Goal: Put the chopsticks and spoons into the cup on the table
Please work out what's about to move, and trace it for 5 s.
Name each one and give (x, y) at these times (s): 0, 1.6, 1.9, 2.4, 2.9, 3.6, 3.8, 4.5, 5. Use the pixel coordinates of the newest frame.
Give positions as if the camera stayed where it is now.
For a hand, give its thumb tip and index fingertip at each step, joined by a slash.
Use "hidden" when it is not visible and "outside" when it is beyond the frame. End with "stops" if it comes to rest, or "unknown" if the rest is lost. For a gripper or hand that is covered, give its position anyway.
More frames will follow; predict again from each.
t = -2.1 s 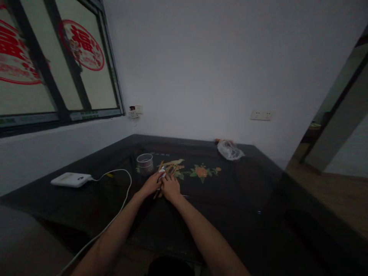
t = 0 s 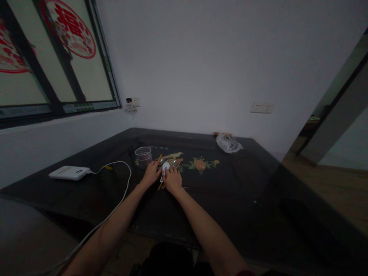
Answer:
white ceramic spoon: (165, 168) (206, 178) (211, 181) stops
large metal spoon: (175, 163) (213, 171) (217, 173) stops
pair of brown wooden chopsticks: (179, 164) (216, 181) (221, 184) stops
pair of light wooden chopsticks: (160, 161) hidden (203, 173) (202, 174) (202, 175) (201, 178) (201, 180) (201, 178) (201, 176)
left hand: (161, 168)/(162, 164) (208, 182)/(208, 174) (211, 185)/(208, 175) (208, 184)/(206, 176) (203, 182)/(204, 176) (204, 179)/(204, 176) (200, 179)/(197, 179) (202, 183)/(199, 185) (206, 184)/(202, 185)
right hand: (163, 175)/(165, 170) (208, 186)/(204, 181) (213, 189)/(209, 183) stops

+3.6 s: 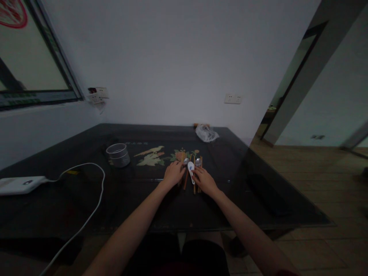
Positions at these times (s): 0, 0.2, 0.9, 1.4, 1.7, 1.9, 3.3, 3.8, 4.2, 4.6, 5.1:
clear plastic cup: (118, 155) (118, 155) (118, 155) (118, 155) (118, 155) (118, 155) (118, 155) (119, 155) (127, 156) (151, 158) (169, 160)
left hand: (184, 168)/(184, 166) (180, 169)/(178, 170) (182, 173)/(180, 175) (186, 173)/(183, 174) (185, 171)/(183, 172) (184, 170)/(184, 169) (104, 153)/(100, 146) (110, 156)/(106, 152) unknown
right hand: (192, 176)/(191, 171) (192, 176)/(191, 171) (192, 176)/(191, 171) (193, 176)/(191, 171) (193, 176)/(191, 171) (193, 176)/(191, 171) (155, 168)/(152, 160) (126, 167)/(128, 153) (130, 169)/(134, 152) (154, 172)/(157, 154) (175, 175)/(175, 160)

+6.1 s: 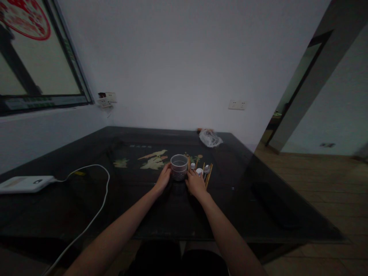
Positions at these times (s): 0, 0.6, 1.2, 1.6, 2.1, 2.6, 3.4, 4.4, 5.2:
left hand: (171, 169)/(174, 164) (174, 169)/(177, 165) (173, 169)/(176, 166) (172, 167)/(175, 166) (171, 166)/(174, 165) (171, 165)/(173, 164) (159, 157)/(161, 155) (211, 207)/(216, 206) (214, 213)/(218, 208)
right hand: (186, 180)/(185, 172) (185, 183)/(187, 170) (183, 179)/(187, 174) (182, 178)/(187, 173) (182, 178)/(187, 173) (183, 179)/(188, 170) (192, 164)/(193, 157) (210, 174)/(213, 166) (214, 177)/(217, 167)

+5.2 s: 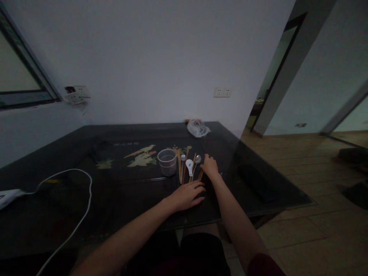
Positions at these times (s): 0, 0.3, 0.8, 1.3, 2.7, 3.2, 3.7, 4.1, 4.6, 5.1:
pair of brown wooden chopsticks: (202, 172) (205, 172) (210, 171) (200, 161) (177, 160) (178, 160) (178, 161) (178, 163) (180, 162) (176, 164)
left hand: (203, 199)/(207, 194) (205, 200)/(209, 196) (204, 196)/(208, 193) (190, 171)/(194, 165) (175, 174)/(179, 172) (176, 174)/(178, 172) (176, 174)/(179, 174) (166, 165)/(168, 163) (172, 168)/(157, 151) (173, 171)/(167, 159)
right hand: (202, 165)/(205, 156) (204, 164)/(206, 157) (205, 163)/(208, 157) (200, 152)/(199, 147) (172, 162)/(171, 156) (174, 163)/(174, 161) (174, 164)/(175, 162) (175, 163)/(177, 162) (178, 161)/(179, 162) (174, 163)/(174, 163)

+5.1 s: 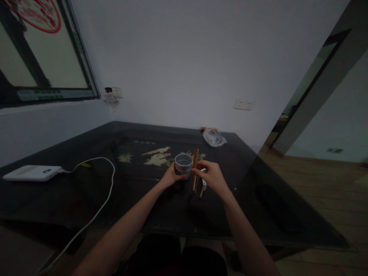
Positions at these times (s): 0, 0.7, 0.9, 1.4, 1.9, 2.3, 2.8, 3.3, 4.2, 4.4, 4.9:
pair of brown wooden chopsticks: (194, 170) (199, 135) (188, 142) (184, 150) stops
right hand: (192, 169)/(193, 169) (196, 135)/(197, 135) (184, 144)/(186, 144) (182, 150)/(183, 151) (182, 150)/(183, 152) (182, 150)/(184, 152) (182, 150)/(184, 152) (182, 150)/(183, 151) (212, 165)/(210, 166) stops

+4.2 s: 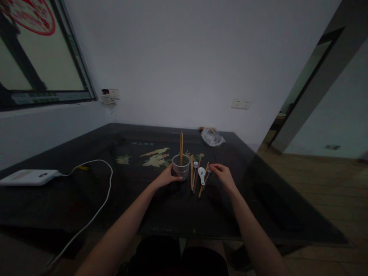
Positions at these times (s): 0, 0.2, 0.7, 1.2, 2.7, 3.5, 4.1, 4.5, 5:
pair of light wooden chopsticks: (192, 172) (192, 172) (192, 172) (192, 172) (192, 169) (191, 171) (191, 173) (192, 171) (203, 164)
left hand: (183, 178)/(180, 163) (183, 178)/(181, 164) (183, 178)/(181, 164) (180, 168)/(175, 154) (196, 184)/(193, 181) (191, 188)/(186, 183) (191, 187)/(185, 189) (190, 185)/(186, 188) (196, 184)/(192, 186)
right hand: (210, 164)/(208, 166) (211, 165)/(209, 166) (210, 166)/(208, 168) (208, 167)/(207, 169) (203, 170)/(202, 170) (204, 170)/(202, 171) (203, 170)/(201, 171) (203, 170)/(201, 171) (203, 165)/(203, 176)

